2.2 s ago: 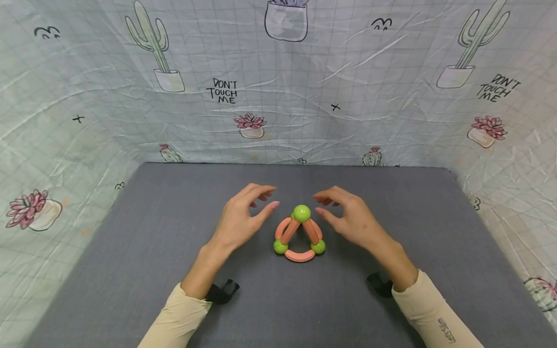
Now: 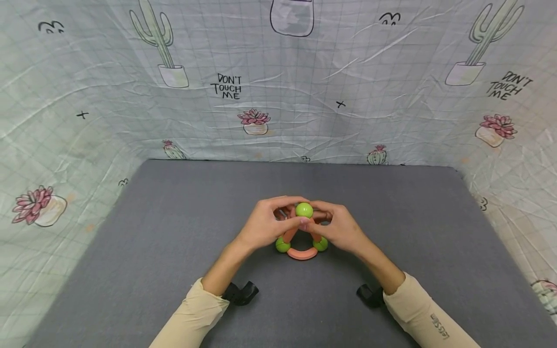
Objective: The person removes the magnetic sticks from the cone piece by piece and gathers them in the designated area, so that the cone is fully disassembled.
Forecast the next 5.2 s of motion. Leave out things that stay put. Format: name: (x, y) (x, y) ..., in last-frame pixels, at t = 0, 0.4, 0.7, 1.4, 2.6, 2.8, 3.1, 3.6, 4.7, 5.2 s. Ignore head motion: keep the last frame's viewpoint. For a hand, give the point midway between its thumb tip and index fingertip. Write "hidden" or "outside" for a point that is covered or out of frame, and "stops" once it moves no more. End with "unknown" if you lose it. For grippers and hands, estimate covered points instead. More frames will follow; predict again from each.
green magnetic ball: (304, 210) (304, 210) (303, 210) (290, 205) (256, 197) (249, 197) (241, 198) (227, 198) (222, 198) (222, 198)
left hand: (306, 212) (306, 213) (305, 212) (291, 207) (257, 198) (250, 197) (240, 198) (227, 198) (218, 198) (223, 195)

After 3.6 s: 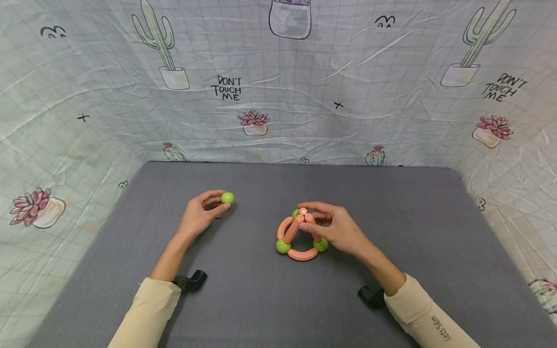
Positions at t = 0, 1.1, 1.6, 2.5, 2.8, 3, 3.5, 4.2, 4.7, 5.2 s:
straight orange magnetic stick: (292, 229) (292, 229) (292, 229) (292, 229) (292, 229) (292, 229) (293, 228) (285, 227) (277, 228) (266, 232)
left hand: (226, 199) (218, 199) (222, 196) (277, 211) (286, 217) (290, 222) (293, 223) (285, 220) (275, 222) (259, 229)

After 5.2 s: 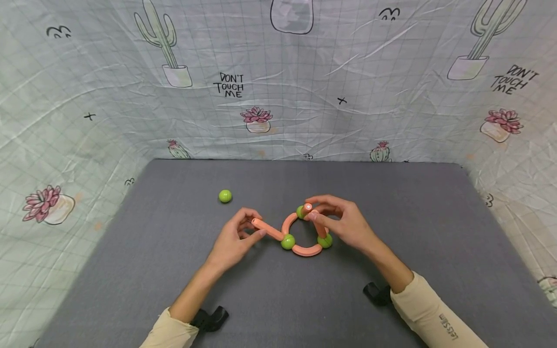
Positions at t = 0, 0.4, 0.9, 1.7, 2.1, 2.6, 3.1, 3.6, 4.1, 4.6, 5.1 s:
straight orange magnetic stick: (268, 229) (264, 236) (263, 241) (249, 242) (249, 242) (249, 242) (249, 242) (249, 242) (249, 242) (249, 242) (258, 229)
straight orange magnetic stick: (319, 226) (319, 226) (319, 226) (319, 226) (319, 226) (319, 226) (319, 226) (320, 226) (324, 225) (328, 224) (331, 223)
straight orange magnetic stick: (306, 209) (306, 209) (306, 209) (306, 209) (306, 209) (306, 209) (306, 208) (307, 208) (307, 208) (306, 217) (310, 222)
left hand: (262, 226) (259, 236) (258, 243) (265, 232) (281, 214) (301, 208) (306, 209) (307, 209) (309, 209) (307, 219) (310, 229)
right hand: (307, 211) (307, 211) (307, 212) (307, 212) (309, 213) (309, 213) (309, 211) (311, 212) (316, 212) (324, 214) (330, 214)

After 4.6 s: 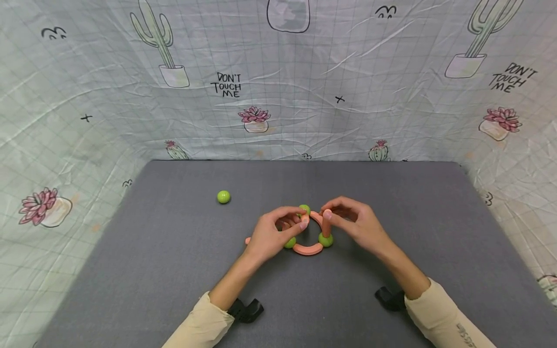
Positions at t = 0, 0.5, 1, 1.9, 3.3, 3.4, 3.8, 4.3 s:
straight orange magnetic stick: (248, 241) (256, 229) (255, 230) (247, 232) stops
straight orange magnetic stick: (326, 224) (330, 222) (331, 222) (333, 223) (342, 237) (342, 237) (342, 240) (343, 242)
left hand: (305, 220) (308, 229) (307, 237) (301, 236) stops
right hand: (322, 214) (328, 214) (330, 213) (341, 219) (348, 239) (348, 240) (349, 240) (344, 234)

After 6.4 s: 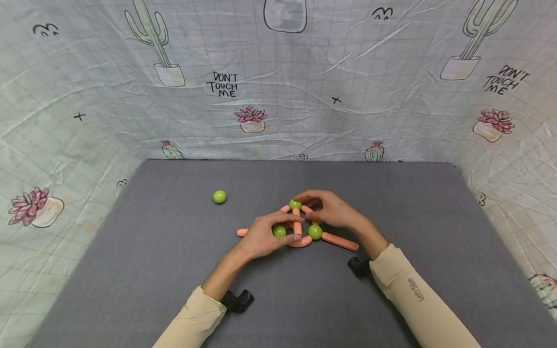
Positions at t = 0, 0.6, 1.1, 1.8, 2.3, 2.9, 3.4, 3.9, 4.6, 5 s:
straight orange magnetic stick: (297, 223) (295, 222) (285, 212) (277, 206) (277, 206) (277, 207) (276, 208) (268, 206) (248, 210) (239, 210)
left hand: (300, 231) (297, 226) (287, 215) (274, 208) (275, 208) (274, 209) (272, 208) (263, 206) (242, 208) (232, 209)

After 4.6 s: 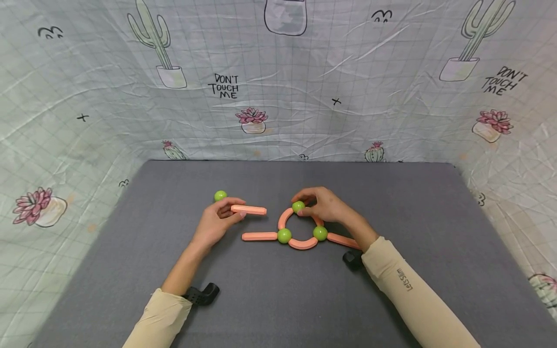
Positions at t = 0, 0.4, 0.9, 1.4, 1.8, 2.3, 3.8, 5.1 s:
straight orange magnetic stick: (249, 210) (240, 210) (234, 213) (229, 213) (222, 214) stops
left hand: (243, 208) (233, 209) (227, 213) (220, 214) (213, 212) (211, 214) (207, 211) (251, 237)
right hand: (293, 209) (293, 209) (293, 209) (293, 210) (293, 209) (293, 209) (292, 205) (280, 234)

